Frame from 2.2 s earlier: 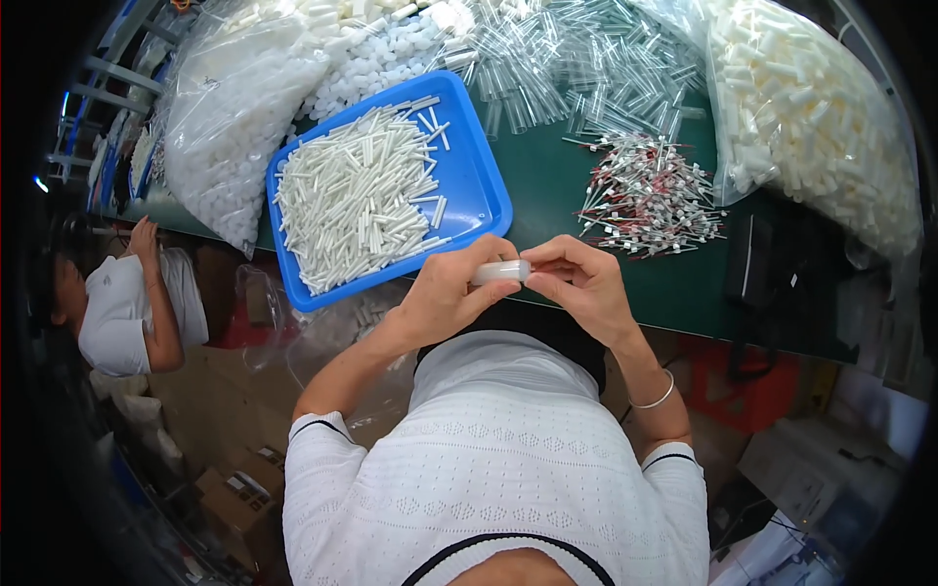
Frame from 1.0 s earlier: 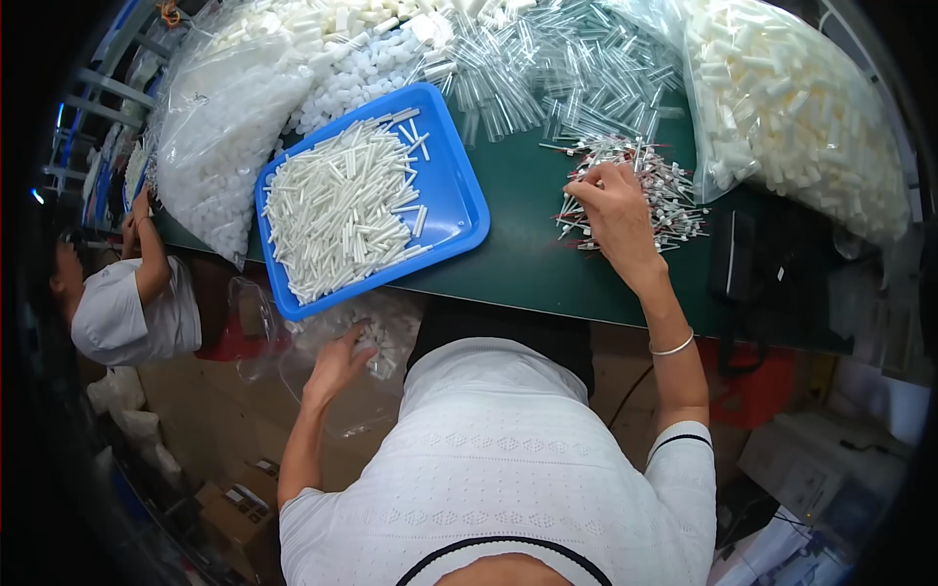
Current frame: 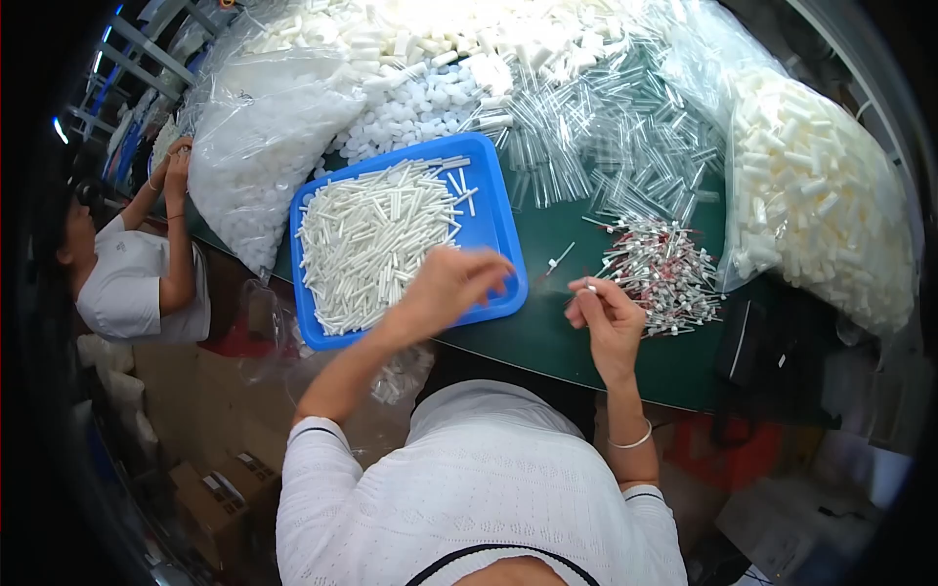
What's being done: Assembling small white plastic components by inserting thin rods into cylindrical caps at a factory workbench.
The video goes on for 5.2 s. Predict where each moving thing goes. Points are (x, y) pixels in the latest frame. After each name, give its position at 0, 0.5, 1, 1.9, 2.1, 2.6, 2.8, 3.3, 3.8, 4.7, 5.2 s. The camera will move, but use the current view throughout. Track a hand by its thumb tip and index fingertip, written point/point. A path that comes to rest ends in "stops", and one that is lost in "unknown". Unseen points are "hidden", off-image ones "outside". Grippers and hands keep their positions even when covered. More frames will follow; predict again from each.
thin rod with white collar and red wires: (589, 289) (570, 302) (558, 304) (523, 329) (527, 329) (515, 327) (517, 331) (511, 347) (556, 306) (522, 303) (547, 283)
small round white plastic cap: hidden hidden (465, 192) (490, 300) (490, 302) (503, 321) (504, 327) (518, 343) (576, 299) (535, 302) (554, 280)
small round white plastic cap: hidden hidden (471, 190) (487, 276) stops
thin white sleeve: hidden hidden hidden hidden hidden hidden hidden hidden hidden (505, 307) (520, 277)
left hand: (498, 265)/(505, 262) (449, 126)/(447, 118) (457, 187)/(452, 185) (478, 301)/(494, 284) (476, 306)/(494, 286) (493, 330)/(501, 308) (499, 338)/(503, 317) (484, 298)/(490, 281) (489, 233)/(489, 227) (501, 308)/(506, 302) (526, 296)/(533, 265)
right hand: (581, 291)/(571, 288) (570, 307)/(558, 302) (558, 309)/(545, 310) (524, 331)/(525, 334) (528, 333)/(531, 337) (513, 332)/(514, 329) (511, 334)/(510, 330) (520, 348)/(506, 335) (582, 302)/(571, 283) (527, 304)/(527, 299) (553, 277)/(542, 273)

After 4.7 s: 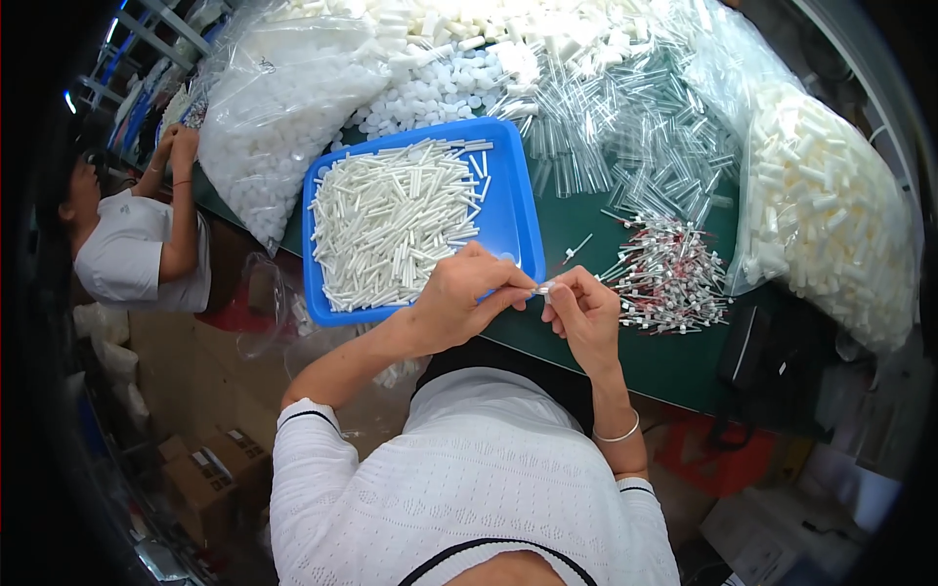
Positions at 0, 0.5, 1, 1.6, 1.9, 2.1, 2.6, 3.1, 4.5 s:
thin rod with white collar and red wires: (541, 290) (566, 273) (569, 261) (596, 265) (573, 272) (594, 283) hidden hidden hidden
small round white plastic cap: (554, 290) (573, 270) (576, 259) (605, 263) (582, 270) (600, 281) (558, 269) (563, 287) (641, 311)
thin white sleeve: (525, 292) (541, 264) (553, 256) (578, 262) (554, 269) (575, 277) (532, 270) (538, 285) hidden
white foam cylinder: hidden hidden hidden hidden hidden hidden (524, 273) (526, 284) (622, 293)
left hand: (521, 293)/(527, 287) (546, 283)/(556, 253) (527, 223)/(532, 228) (461, 47)/(459, 43) (469, 51)/(484, 47) (479, 61)/(482, 61) (518, 290)/(527, 263) (509, 293)/(519, 276) (575, 283)/(584, 265)
right hand: (546, 291)/(545, 287) (573, 266)/(561, 262) (574, 260)/(571, 249) (605, 262)/(600, 248) (587, 271)/(578, 259) (604, 282)/(597, 269) (566, 271)/(558, 257) (574, 283)/(557, 275) (613, 308)/(624, 285)

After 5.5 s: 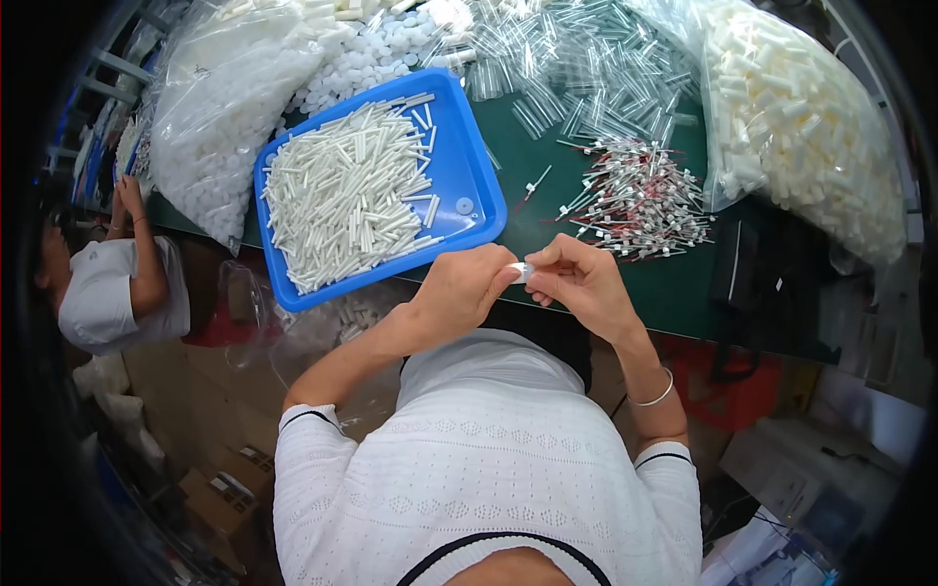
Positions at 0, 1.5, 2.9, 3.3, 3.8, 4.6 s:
thin rod with white collar and red wires: (532, 186) (532, 186) (533, 266) (533, 271) (533, 275) (522, 264)
small round white plastic cap: (465, 205) (465, 205) (494, 238) (500, 248) (500, 249) (508, 261)
clear plastic tube: (510, 272) (526, 287) hidden hidden hidden hidden
left hand: (512, 274)/(510, 272) (512, 252)/(536, 302) (486, 234)/(508, 223) (486, 240)/(508, 230) (486, 247)/(506, 232) (504, 271)/(509, 247)
right hand: (533, 280)/(530, 270) (523, 307)/(544, 255) (538, 267)/(544, 276) (536, 277)/(544, 286) (537, 278)/(546, 290) (516, 270)/(520, 262)

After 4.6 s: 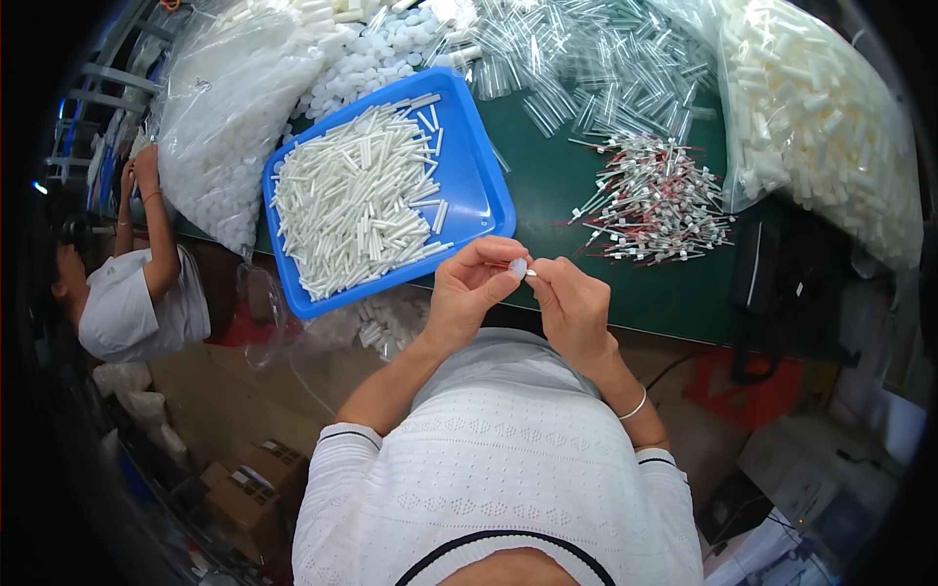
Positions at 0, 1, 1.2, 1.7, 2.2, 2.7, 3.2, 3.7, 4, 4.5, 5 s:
thin rod with white collar and red wires: (532, 272) (550, 231) (554, 221) (516, 240) (551, 207) (547, 224) hidden hidden hidden hidden hidden
small round white plastic cap: (517, 268) (564, 230) (580, 219) (534, 239) (562, 204) (558, 221) (566, 219) (564, 240) (560, 255) (602, 268) (612, 274)
thin white sleeve: hidden (445, 194) (503, 223) (504, 239) (535, 205) (526, 223) (537, 227) (534, 243) hidden hidden hidden
white foam cylinder: hidden hidden hidden hidden hidden hidden (532, 227) (533, 242) (528, 247) (574, 251) (577, 258)
left hand: (514, 278)/(519, 253) (439, 199)/(432, 196) (493, 234)/(492, 220) (499, 244)/(502, 232) (465, 100)/(480, 97) (450, 17)/(432, 15) (524, 245)/(527, 222) (509, 256)/(514, 238) (521, 258)/(522, 234) (492, 179)/(500, 144) (549, 229)/(531, 249)
right hand: (526, 277)/(530, 268) (564, 239)/(558, 215) (587, 228)/(576, 197) (538, 247)/(536, 222) (558, 224)/(559, 197) (564, 231)/(558, 204) (579, 220)/(557, 202) (577, 237)/(555, 223) (544, 262)/(551, 237) (574, 268)/(592, 250) (580, 269)/(586, 242)

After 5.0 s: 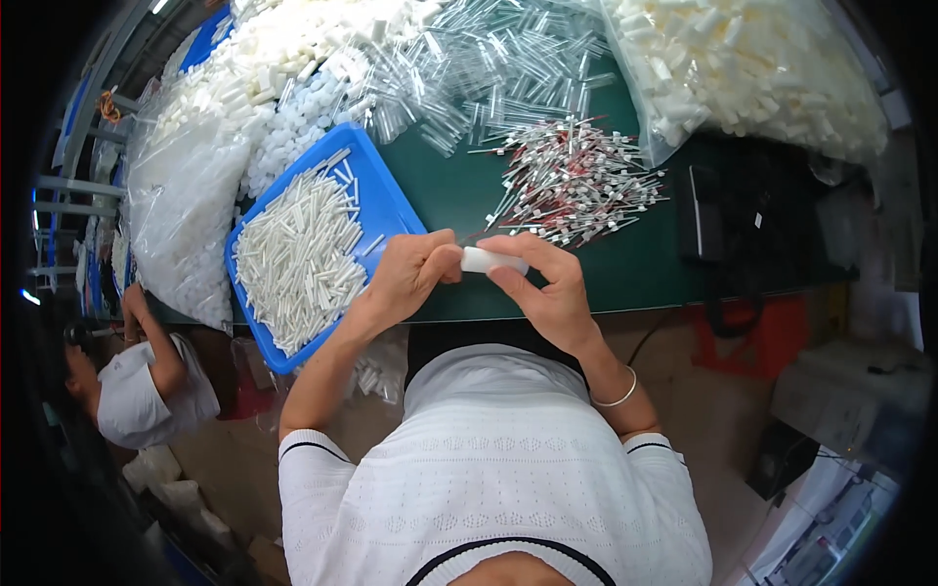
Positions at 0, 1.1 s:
small round white plastic cap: (523, 267) (455, 296)
white foam cylinder: (488, 261) (437, 300)
clear plastic tube: (459, 258) (434, 301)
left hand: (459, 242)/(452, 264) (433, 300)/(446, 293)
right hand: (495, 271)/(493, 243) (457, 299)/(453, 279)

